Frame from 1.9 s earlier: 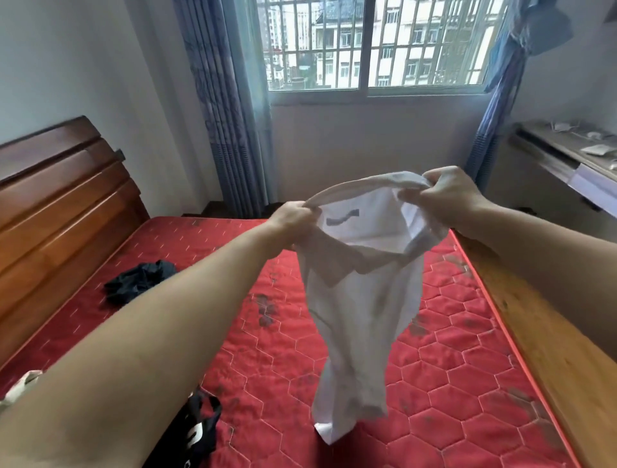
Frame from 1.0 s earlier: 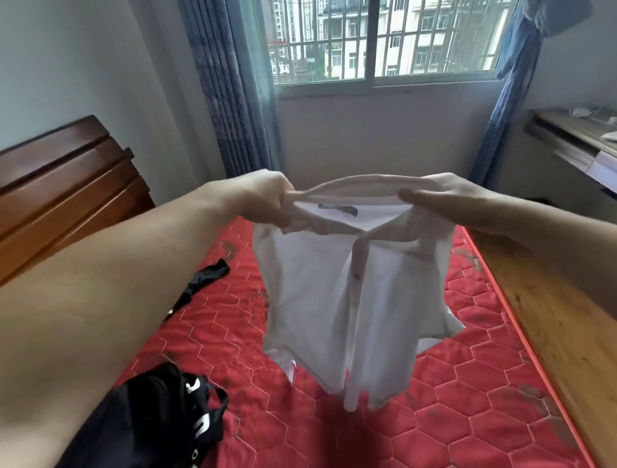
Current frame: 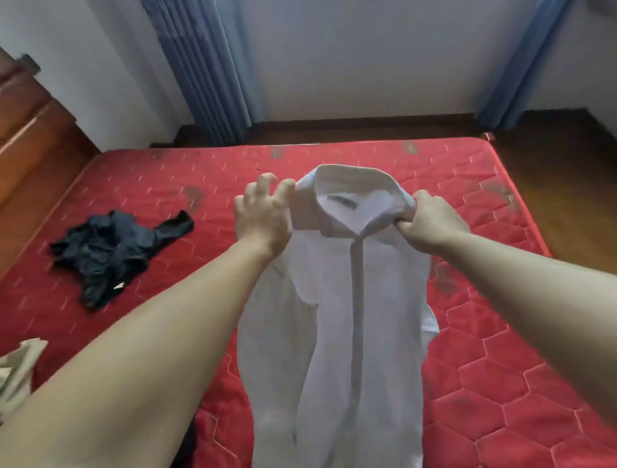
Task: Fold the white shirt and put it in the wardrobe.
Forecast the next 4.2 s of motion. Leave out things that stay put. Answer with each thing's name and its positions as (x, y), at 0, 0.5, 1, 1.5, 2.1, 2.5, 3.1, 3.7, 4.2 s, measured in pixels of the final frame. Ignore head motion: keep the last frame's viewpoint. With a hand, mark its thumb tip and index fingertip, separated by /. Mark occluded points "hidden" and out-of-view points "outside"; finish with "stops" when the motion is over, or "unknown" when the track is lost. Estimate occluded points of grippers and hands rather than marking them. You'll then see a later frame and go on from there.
white button-up shirt: (349, 323) (347, 337) (347, 342) (343, 352) (338, 363) (331, 356) (329, 364) (335, 358) (346, 365)
left hand: (278, 213)/(292, 193) (330, 415)/(325, 369) (324, 434)/(319, 388) (282, 455)/(290, 433) (269, 438)/(273, 429) (227, 443)/(236, 432) outside/(386, 441) (366, 435)/(372, 437) outside/(413, 456)
right hand: (396, 218)/(409, 208) (359, 406)/(356, 368) (359, 466)/(360, 417) outside (284, 444)/(283, 439) (283, 450)/(282, 448) (395, 457)/(394, 457) (381, 412)/(380, 417) (511, 415)/(514, 410)

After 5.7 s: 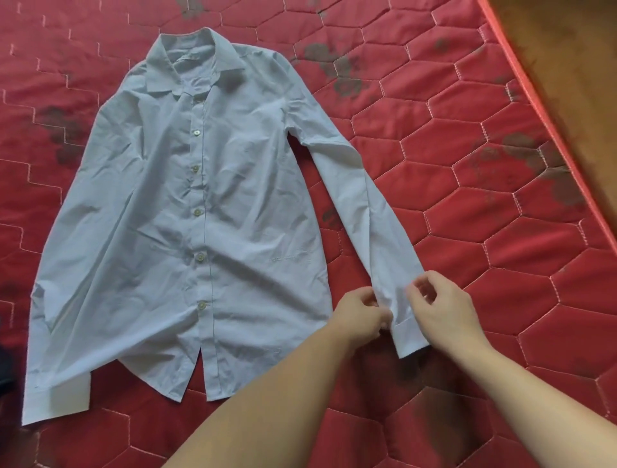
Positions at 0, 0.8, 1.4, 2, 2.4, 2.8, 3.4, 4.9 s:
white button-up shirt: (200, 214) (202, 207) (198, 209) (195, 214) (207, 229) (231, 231) (215, 243) (195, 251)
left hand: (386, 316)/(392, 305) (368, 239)/(372, 225) (329, 239)/(333, 223) (298, 367)/(293, 334) (292, 374)/(291, 347) (208, 383)/(208, 351) (145, 416)/(152, 393) (42, 336)/(34, 332)
right hand: (407, 287)/(410, 294) (395, 188)/(414, 181) (380, 243)/(344, 208) (312, 299)/(336, 290) (338, 349)/(339, 364) (333, 341)/(361, 329) (225, 401)/(229, 403) (61, 350)/(96, 353)

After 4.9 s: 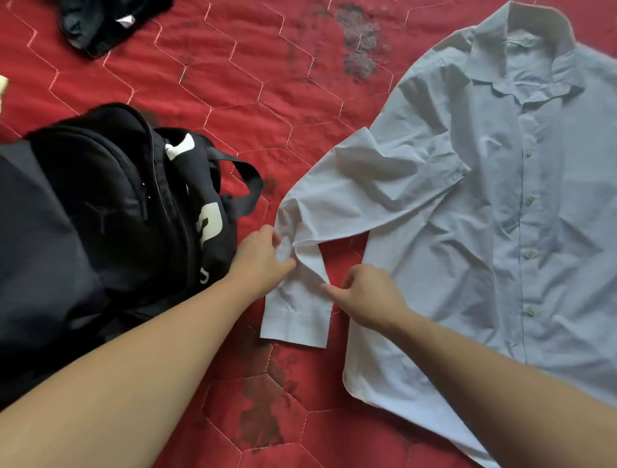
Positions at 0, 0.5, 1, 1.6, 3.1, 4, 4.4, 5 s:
white button-up shirt: (525, 256) (529, 254) (546, 266) (555, 293) outside (532, 299) (537, 303) (510, 300)
left hand: (292, 253)/(278, 243) (316, 281)/(313, 250) (384, 348)/(383, 321) (354, 393)/(348, 393) outside (535, 405)/(520, 387) (507, 410)/(502, 411) (243, 383)/(213, 367)
right hand: (323, 281)/(347, 298) (283, 368)/(294, 382) (413, 429)/(411, 371) (428, 432)/(435, 431) outside (615, 431)/(598, 400) (579, 411)/(564, 374) (382, 446)/(359, 408)

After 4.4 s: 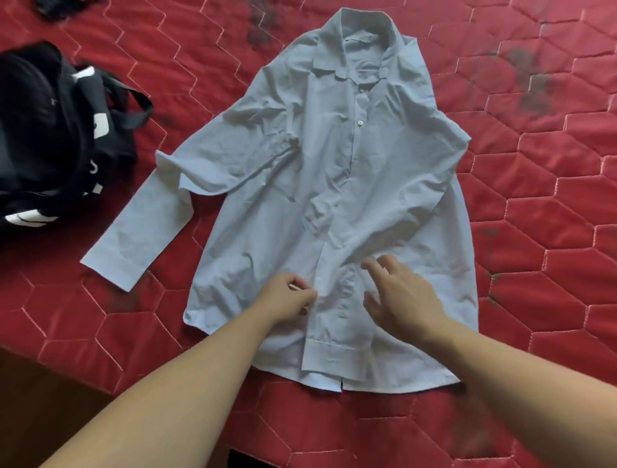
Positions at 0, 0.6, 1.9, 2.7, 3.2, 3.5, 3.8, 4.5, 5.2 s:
white button-up shirt: (342, 207) (327, 208) (342, 211) (324, 179) (321, 172) (319, 169) (313, 162) (334, 194) (349, 197)
left hand: (315, 296)/(309, 295) (113, 266)/(94, 255) (274, 206)/(270, 214) (233, 130)/(233, 124) (241, 126)/(240, 141) (239, 128)/(235, 141) (222, 114)/(205, 132) (326, 141)/(336, 134) (436, 123)/(434, 101)
right hand: (365, 294)/(363, 268) (202, 309)/(193, 282) (361, 320)/(373, 328) (264, 94)/(272, 101) (248, 70)/(277, 83) (251, 51)/(256, 68) (258, 51)/(272, 78) (384, 176)/(389, 163) (474, 146)/(478, 166)

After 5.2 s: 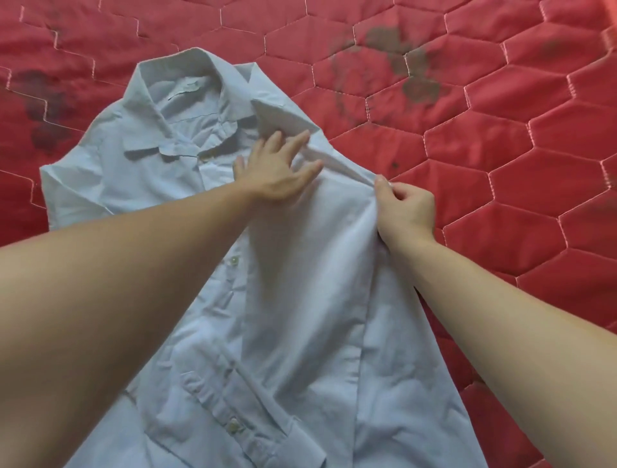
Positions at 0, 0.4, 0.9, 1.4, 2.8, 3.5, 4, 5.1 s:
white button-up shirt: (246, 314) (258, 310) (258, 310) (258, 310) (258, 310) (269, 299) (269, 300) (268, 350)
left hand: (319, 163)/(306, 131) (310, 161)/(304, 125) (254, 325)/(259, 280) outside/(269, 407) (94, 338)/(78, 310) (76, 162)/(54, 142) (118, 124)/(115, 154) (102, 286)/(114, 297)
right hand: (377, 176)/(392, 205) (324, 218)/(329, 177) (288, 310)/(297, 261) (289, 458)/(291, 385) (149, 416)/(165, 348) (249, 120)/(249, 94) (257, 100)/(266, 105) (343, 267)/(335, 243)

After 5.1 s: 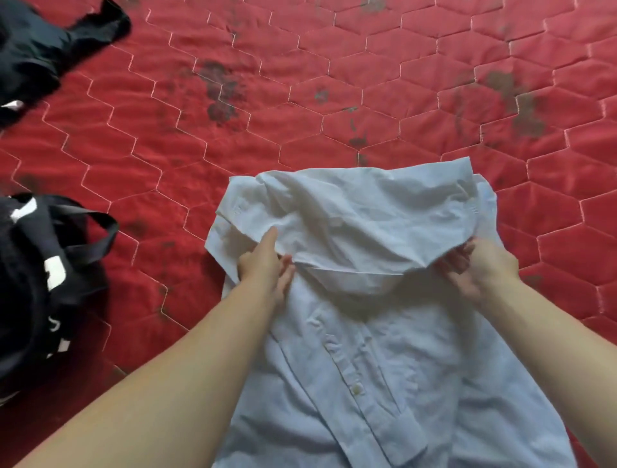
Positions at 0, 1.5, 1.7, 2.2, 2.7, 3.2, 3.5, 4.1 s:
white button-up shirt: (371, 309) (375, 326) (373, 328) (372, 319) stops
left hand: (276, 227)/(273, 239) (334, 293)/(308, 324) (328, 290)/(288, 308) (237, 195)/(227, 183) (223, 185)/(224, 198) (201, 191)/(203, 215) (229, 178)/(221, 167) (359, 220)/(348, 188)
right hand: (459, 250)/(450, 231) (391, 250)/(396, 210) (407, 249)/(426, 219) (314, 254)/(316, 224) (301, 191)/(299, 183) (315, 177)/(315, 182) (284, 203)/(289, 185) (434, 218)/(443, 192)

